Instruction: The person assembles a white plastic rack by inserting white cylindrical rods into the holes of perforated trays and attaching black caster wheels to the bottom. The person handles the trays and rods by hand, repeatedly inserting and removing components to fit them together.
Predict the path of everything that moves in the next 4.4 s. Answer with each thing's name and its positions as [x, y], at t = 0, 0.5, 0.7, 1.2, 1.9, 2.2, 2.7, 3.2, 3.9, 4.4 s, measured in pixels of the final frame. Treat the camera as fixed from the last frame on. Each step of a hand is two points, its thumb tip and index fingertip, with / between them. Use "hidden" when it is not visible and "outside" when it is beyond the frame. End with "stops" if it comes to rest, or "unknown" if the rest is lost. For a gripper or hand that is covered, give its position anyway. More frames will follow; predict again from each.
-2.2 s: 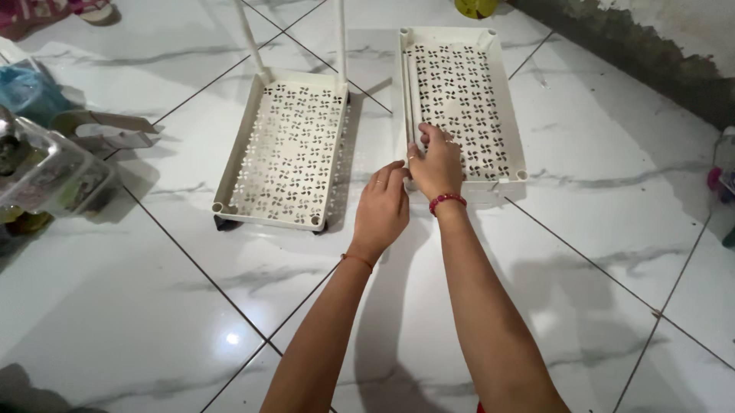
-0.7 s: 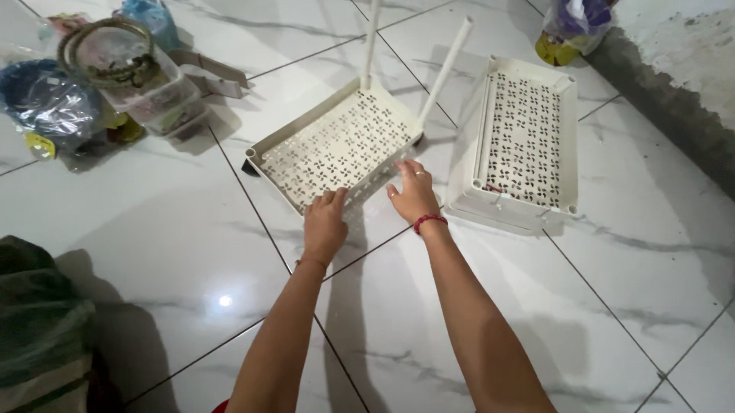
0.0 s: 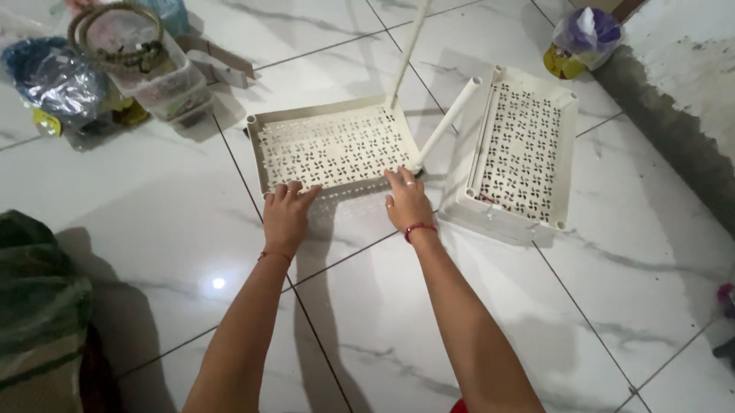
white perforated tray with black caster wheels: [333, 148] [349, 143] [350, 140] [354, 133] [349, 130] [348, 132] [348, 120] [353, 119] stops
white plastic rod: [447, 122] [450, 149] [447, 152] [438, 157] [434, 152] [432, 153] [437, 153] [438, 150] [431, 149] [426, 158]
white plastic rod: [409, 50] [444, 65] [450, 69] [464, 77] [468, 83] stops
left hand: [298, 203]/[317, 188] [302, 187]/[317, 176] [300, 180]/[313, 168] [334, 181]/[335, 152] [401, 199]/[403, 180] [405, 190]/[408, 175] [405, 185]/[403, 182] [405, 189]/[400, 186] [396, 187]/[395, 185] [395, 189]/[394, 187]
right hand: [390, 200]/[387, 172] [391, 211]/[388, 183] [384, 208]/[384, 183] [375, 207]/[379, 184] [405, 194]/[411, 188] [407, 170]/[412, 169] [415, 150]/[401, 166] [398, 157]/[403, 177] [401, 159]/[399, 168] [399, 162]/[394, 171]

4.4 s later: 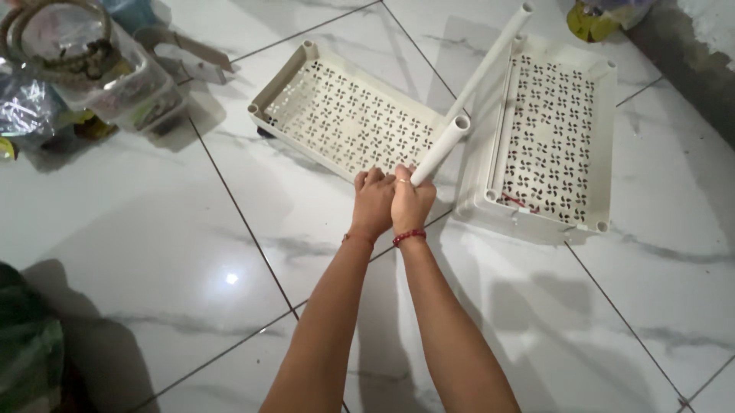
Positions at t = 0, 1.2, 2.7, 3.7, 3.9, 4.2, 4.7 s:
white perforated tray with black caster wheels: [349, 119] [350, 122] [362, 127] stops
white plastic rod: [434, 158] [442, 136] [586, 108] [528, 127] stops
left hand: [399, 195]/[398, 193] [402, 205]/[400, 190] [512, 217]/[514, 192] [519, 203]/[520, 195] [519, 203]/[521, 196] [520, 204]/[523, 196] [502, 204]/[518, 193]
right hand: [402, 167]/[397, 177] [401, 161]/[409, 179] [549, 149]/[541, 162] [526, 152]/[537, 151] [523, 149]/[534, 148] [527, 150]/[538, 148] [517, 156]/[533, 145]

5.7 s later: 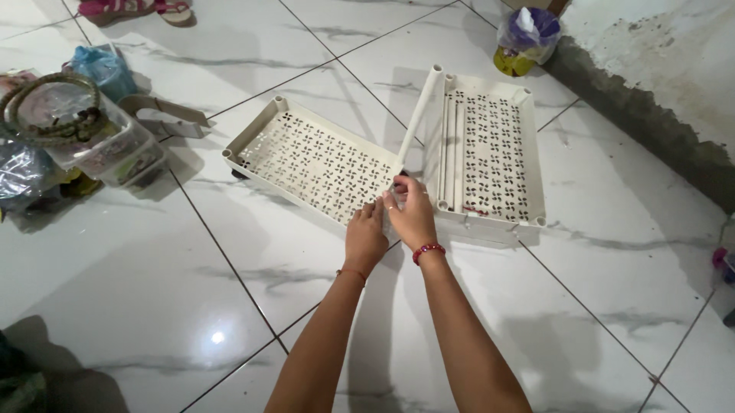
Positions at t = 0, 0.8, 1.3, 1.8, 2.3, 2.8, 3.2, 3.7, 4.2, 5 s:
white perforated tray with black caster wheels: [315, 164] [314, 167] [308, 170] [306, 169] [300, 167] [301, 162] stops
white plastic rod: [417, 119] [413, 154] [405, 166] [382, 182] [374, 183] [379, 188] [384, 184] [382, 183] [383, 173] [375, 184]
left hand: [377, 228]/[378, 197] [341, 246]/[351, 229] [327, 242]/[335, 232] [364, 226]/[361, 215] [352, 217]/[349, 212] [347, 220]/[347, 220] [354, 220]/[347, 222] [360, 220]/[346, 222] [349, 211]/[347, 204] [346, 227]/[341, 235]
right hand: [385, 194]/[397, 179] [380, 203]/[407, 183] [378, 198]/[384, 197] [353, 214]/[360, 214] [345, 189]/[345, 202] [347, 189]/[344, 211] [344, 193]/[348, 212] [339, 201]/[354, 215] [348, 178]/[344, 190] [330, 195]/[343, 216]

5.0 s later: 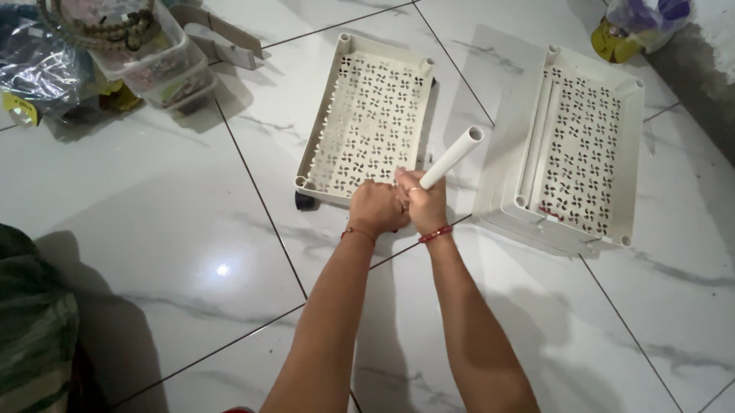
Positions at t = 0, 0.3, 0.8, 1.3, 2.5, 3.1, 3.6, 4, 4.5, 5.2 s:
white perforated tray with black caster wheels: [367, 124] [371, 123] [373, 121] [373, 116] [375, 117] [376, 108] stops
white plastic rod: [444, 165] [446, 161] [444, 160] [451, 149] [446, 151] [444, 141] [445, 152] [453, 143] [460, 141] [452, 141]
left hand: [400, 206]/[393, 214] [407, 202]/[392, 210] [399, 195]/[395, 194] [406, 194]/[404, 191] [410, 197]/[397, 203] [399, 184]/[402, 176] [404, 182]/[404, 181] [405, 185]/[407, 183] [413, 186]/[408, 185] [405, 176]/[405, 172]
right hand: [401, 171]/[411, 198] [399, 181]/[410, 199] [408, 166]/[404, 180] [421, 151]/[411, 174] [400, 172]/[419, 191] [412, 149]/[407, 166] [416, 153]/[406, 169] [413, 154]/[409, 167] [412, 158]/[421, 179] [418, 152]/[409, 170]

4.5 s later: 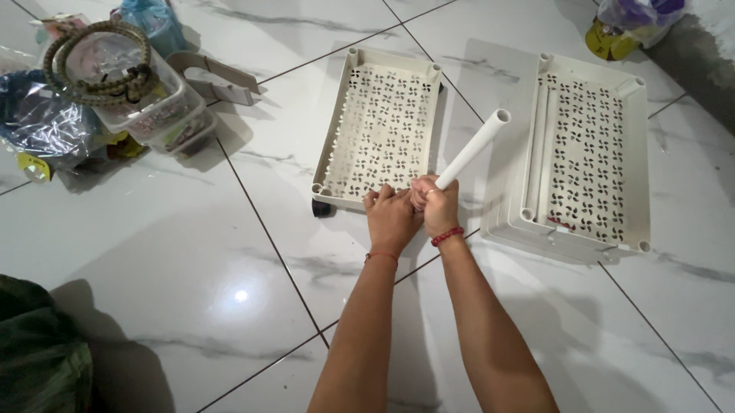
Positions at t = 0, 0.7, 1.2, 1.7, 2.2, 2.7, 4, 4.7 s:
white perforated tray with black caster wheels: [379, 131] [380, 127] [382, 126] [383, 126] [385, 130] [392, 140] stops
white plastic rod: [465, 158] [456, 159] [462, 156] [457, 135] [488, 127] [516, 136] [628, 130] [576, 152]
left hand: [420, 207]/[415, 206] [412, 197]/[411, 193] [411, 221]/[407, 200] [412, 223]/[403, 206] [422, 227]/[413, 198] [460, 241]/[455, 207] [581, 234]/[568, 226] [565, 229]/[553, 229]
right hand: [417, 180]/[429, 201] [423, 173]/[415, 192] [414, 178]/[414, 195] [416, 177]/[433, 194] [438, 169]/[454, 189] [472, 172]/[478, 197] [597, 171]/[571, 182] [571, 184]/[572, 179]

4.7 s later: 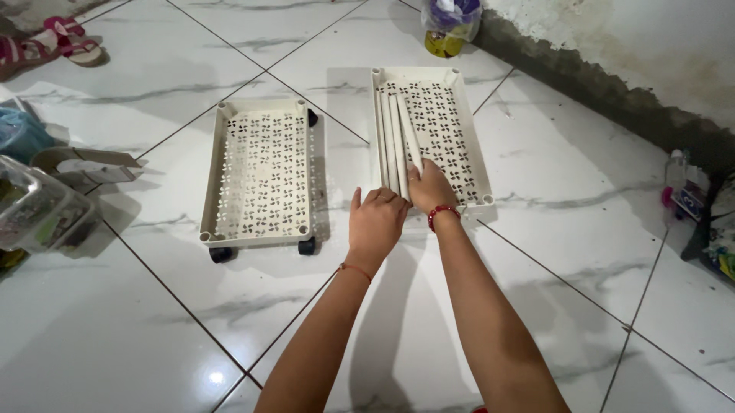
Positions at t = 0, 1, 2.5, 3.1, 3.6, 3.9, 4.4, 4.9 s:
white plastic rod: [410, 140] [406, 144] [394, 157] stops
left hand: [406, 205]/[400, 208] [380, 212]/[385, 200] [296, 249]/[292, 237] [305, 243]/[303, 244] [309, 239]/[308, 234] [314, 232]/[311, 227] [308, 221]/[309, 226] [286, 233]/[301, 242]
right hand: [414, 167]/[419, 163] [397, 172]/[404, 157] [309, 246]/[323, 228] [314, 247]/[317, 240] [324, 240]/[322, 222] [324, 231]/[326, 211] [321, 230]/[323, 208] [309, 241]/[309, 218]

